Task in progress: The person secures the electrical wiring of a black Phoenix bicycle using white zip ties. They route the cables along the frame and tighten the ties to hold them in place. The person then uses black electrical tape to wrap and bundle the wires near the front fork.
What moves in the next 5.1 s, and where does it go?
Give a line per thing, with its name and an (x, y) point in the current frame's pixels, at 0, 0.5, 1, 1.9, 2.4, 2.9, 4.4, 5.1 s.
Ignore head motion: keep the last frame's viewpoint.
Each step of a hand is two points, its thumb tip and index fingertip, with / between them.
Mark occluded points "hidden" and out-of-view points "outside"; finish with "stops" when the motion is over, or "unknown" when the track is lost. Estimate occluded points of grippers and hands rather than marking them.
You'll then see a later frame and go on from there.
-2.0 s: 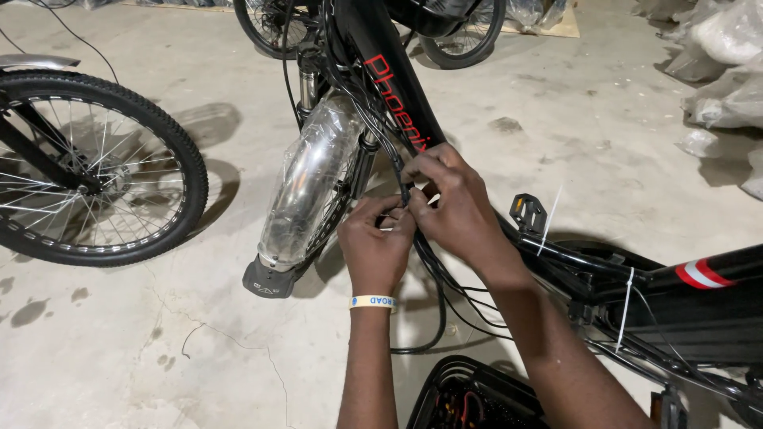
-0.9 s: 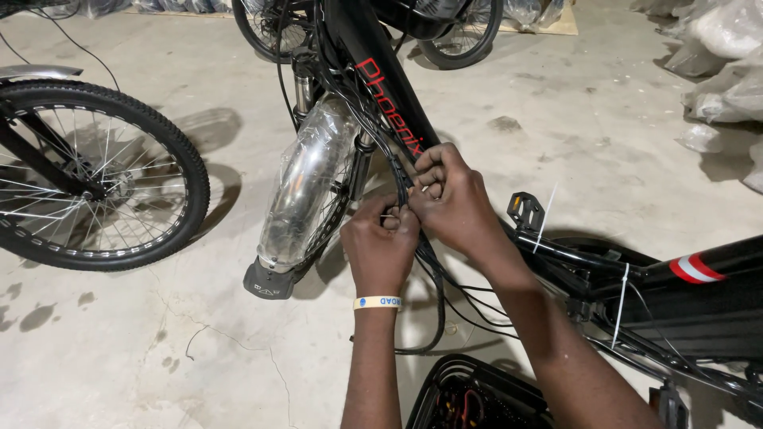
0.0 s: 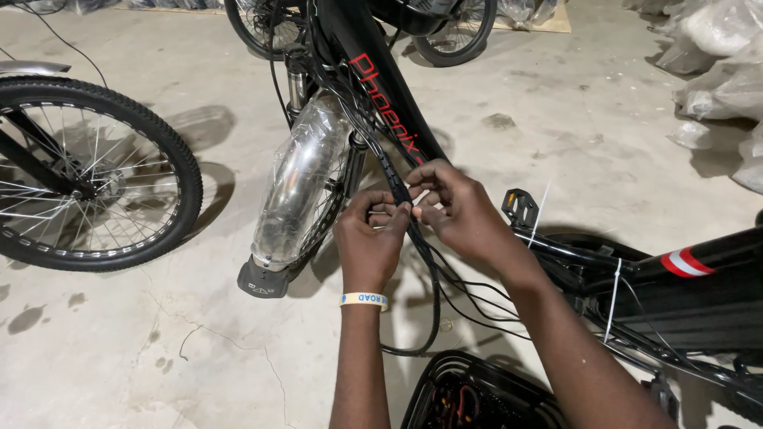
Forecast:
left hand: (402, 208)/(390, 200) (402, 209)/(396, 199) (398, 207)/(391, 199) (398, 210)/(396, 197) (399, 209)/(396, 199) (395, 211)/(393, 203) (398, 206)/(396, 210) (402, 209)/(399, 219)
right hand: (417, 211)/(411, 180) (423, 213)/(418, 192) (415, 225)/(414, 194) (428, 213)/(423, 193) (424, 227)/(419, 197) (418, 220)/(412, 205) (417, 205)/(414, 197) (414, 227)/(408, 210)

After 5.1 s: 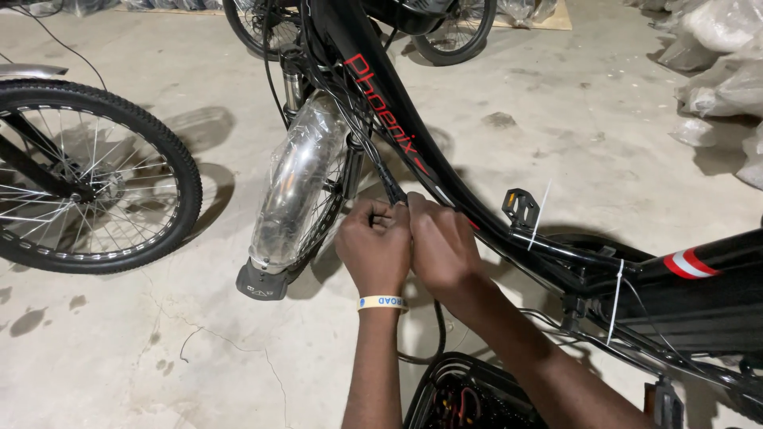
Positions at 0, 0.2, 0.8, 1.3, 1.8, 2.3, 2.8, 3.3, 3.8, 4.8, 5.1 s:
black cable bundle: (395, 194) (392, 194) (397, 194) (394, 195) (394, 204) (397, 209) (412, 207) (418, 210) (416, 209) (407, 207) (406, 207)
black spiral cable wrap: (440, 322) (434, 311) (444, 311) (422, 318) (444, 316) (433, 327) (411, 356) (434, 325) (431, 324) (458, 323) (448, 326)
left hand: (399, 209)/(396, 219) (397, 208)/(393, 218) (401, 207)/(393, 215) (398, 205)/(388, 215) (388, 210)/(388, 217) (387, 206)/(388, 226) (416, 235)/(414, 219) (424, 230)/(414, 213) (417, 233)/(408, 214) (405, 225)/(401, 210) (402, 220)/(399, 207)
right hand: (412, 227)/(405, 210) (417, 220)/(404, 202) (425, 221)/(414, 212) (412, 225)/(404, 210) (427, 248)/(416, 243) (418, 249)/(413, 236) (423, 238)/(414, 233) (434, 241)/(423, 220) (435, 236)/(435, 217) (428, 234)/(423, 223) (427, 235)/(420, 222)

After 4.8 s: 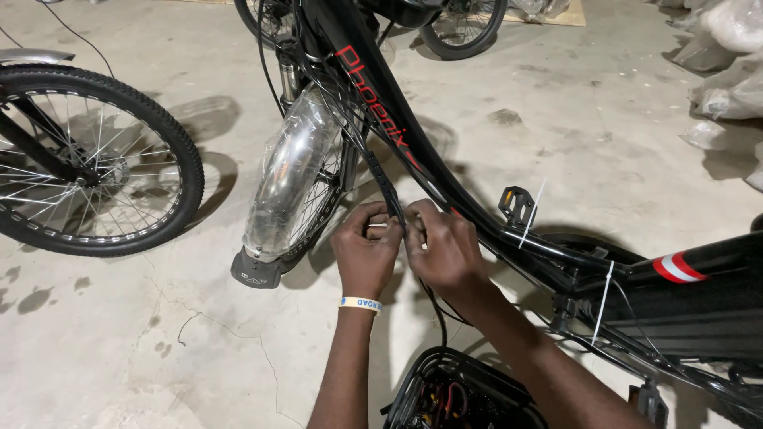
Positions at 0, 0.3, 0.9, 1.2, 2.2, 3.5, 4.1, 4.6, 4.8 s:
black spiral cable wrap: (440, 319) (429, 321) (421, 323) (434, 322) (430, 322) (437, 323) (415, 325) (424, 325) (422, 326)
left hand: (391, 221)/(389, 205) (388, 215)/(385, 202) (368, 207)/(382, 193) (372, 210)/(382, 196) (394, 227)/(395, 214) (386, 235)/(396, 222) (379, 225)/(392, 220) (390, 220)/(388, 213) (382, 221)/(384, 214)
right hand: (414, 230)/(408, 219) (412, 231)/(405, 218) (411, 233)/(403, 224) (408, 238)/(400, 223) (416, 227)/(411, 213) (404, 233)/(395, 227) (404, 236)/(392, 225) (411, 233)/(397, 224) (412, 235)/(399, 224)

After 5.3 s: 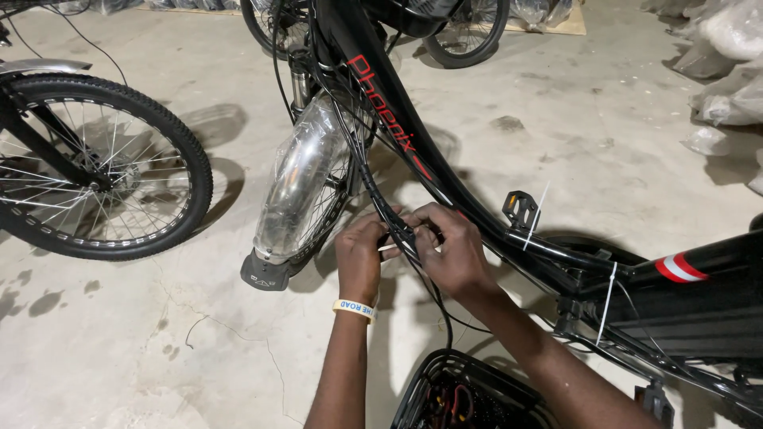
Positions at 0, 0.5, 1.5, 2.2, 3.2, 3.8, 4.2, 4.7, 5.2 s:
black cable bundle: (391, 219) (395, 219) (400, 214) (402, 213) (409, 213) (409, 207) (416, 201) (411, 214) (407, 221)
black spiral cable wrap: (448, 327) (444, 327) (438, 326) (464, 322) (434, 321) (457, 322) (453, 320) (468, 322) (431, 325)
left hand: (383, 228)/(397, 209) (388, 225)/(395, 204) (396, 227)/(402, 209) (391, 231)/(402, 215) (403, 224)/(409, 214) (402, 227)/(416, 214) (409, 219)/(422, 207) (399, 228)/(411, 210) (395, 226)/(407, 209)
right hand: (420, 232)/(408, 225) (424, 234)/(407, 231) (415, 238)/(414, 232) (414, 238)/(409, 235) (431, 226)/(428, 205) (429, 210)/(422, 201) (436, 206)/(428, 196) (424, 227)/(426, 212) (425, 237)/(426, 230)

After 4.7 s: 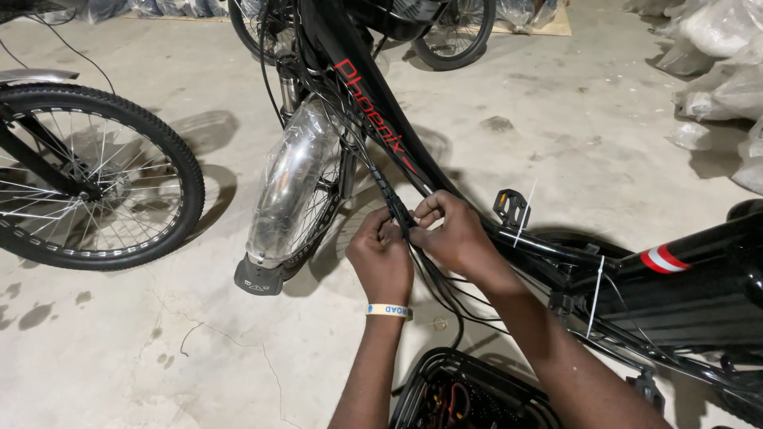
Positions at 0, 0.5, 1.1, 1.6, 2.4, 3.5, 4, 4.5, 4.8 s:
black cable bundle: (401, 214) (397, 222) (399, 225) (392, 225) (376, 221) (388, 231) (384, 231) (389, 216) (396, 215)
black spiral cable wrap: (459, 319) (424, 324) (437, 328) (433, 325) (477, 349) (457, 330) (466, 344) (426, 327) (437, 324)
left hand: (389, 229)/(400, 210) (385, 227)/(396, 209) (386, 225)/(395, 206) (378, 226)/(386, 206) (378, 236)/(384, 219) (400, 247)/(407, 229) (386, 249)/(395, 238) (383, 225)/(379, 203) (385, 221)/(383, 199)
right hand: (414, 227)/(416, 213) (415, 237)/(416, 230) (419, 245)/(414, 233) (415, 244)/(413, 243) (416, 237)/(408, 234) (413, 237)/(408, 234) (406, 243)/(402, 242) (407, 226)/(401, 224) (417, 222)/(415, 216)

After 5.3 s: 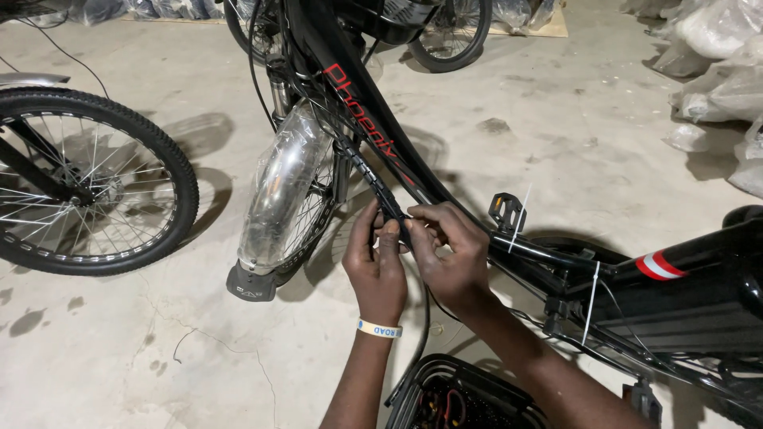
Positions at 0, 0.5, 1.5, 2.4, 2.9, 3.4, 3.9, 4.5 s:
black cable bundle: (395, 213) (397, 208) (393, 218) (401, 223) (406, 224) (404, 227) stops
black spiral cable wrap: (427, 324) (456, 331) (428, 322) (413, 331) (421, 329) (413, 332) (422, 335) (459, 334)
left hand: (389, 223)/(378, 199) (398, 222)/(389, 203) (389, 224)/(389, 213) (399, 228)/(397, 215) (400, 229)/(398, 216) (412, 238)/(402, 217) (410, 241)/(411, 238) (408, 241)/(407, 237)
right hand: (411, 221)/(408, 213) (415, 211)/(407, 210) (409, 239)/(409, 228) (421, 240)/(414, 234) (419, 253)/(420, 240) (424, 243)/(422, 233) (427, 258)/(421, 243) (428, 257)/(425, 244)

